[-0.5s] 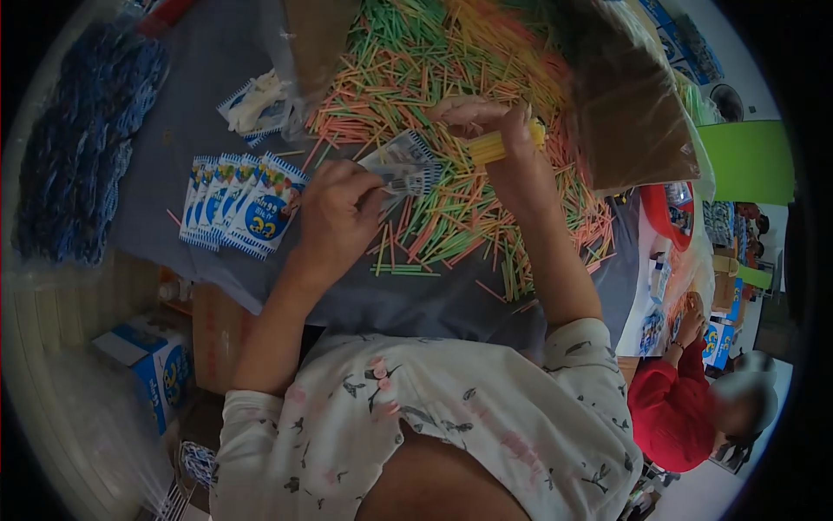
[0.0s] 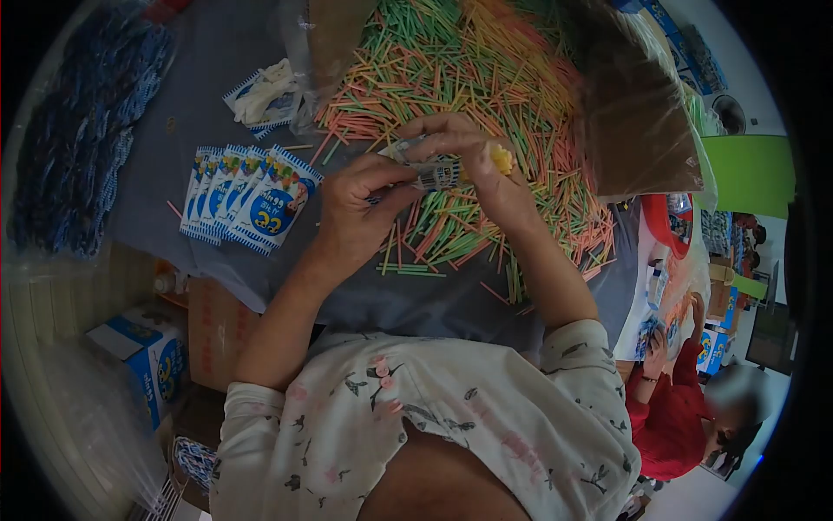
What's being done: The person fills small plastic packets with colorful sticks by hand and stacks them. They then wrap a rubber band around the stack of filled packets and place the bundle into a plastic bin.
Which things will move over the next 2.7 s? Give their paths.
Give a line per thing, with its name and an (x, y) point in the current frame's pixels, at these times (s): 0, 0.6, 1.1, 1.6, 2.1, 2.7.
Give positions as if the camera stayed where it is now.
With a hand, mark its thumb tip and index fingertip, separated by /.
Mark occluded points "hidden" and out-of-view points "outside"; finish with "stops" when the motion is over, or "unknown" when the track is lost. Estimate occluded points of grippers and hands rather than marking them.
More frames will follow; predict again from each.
blue and white plastic packet: (423, 171) (330, 198) (292, 189) stops
bunch of yellow-orange sticks: hidden hidden hidden (518, 39) (566, 72) (503, 122)
left hand: (415, 192)/(414, 179) (342, 215)/(342, 186) (377, 190)/(382, 160) (407, 195)/(408, 190) (390, 194)/(389, 192) (380, 192)/(379, 188)
right hand: (473, 155)/(410, 144) (473, 137)/(458, 97) (505, 59)/(508, 41) (503, 38)/(520, 19) (555, 47)/(542, 53) (472, 112)/(468, 115)

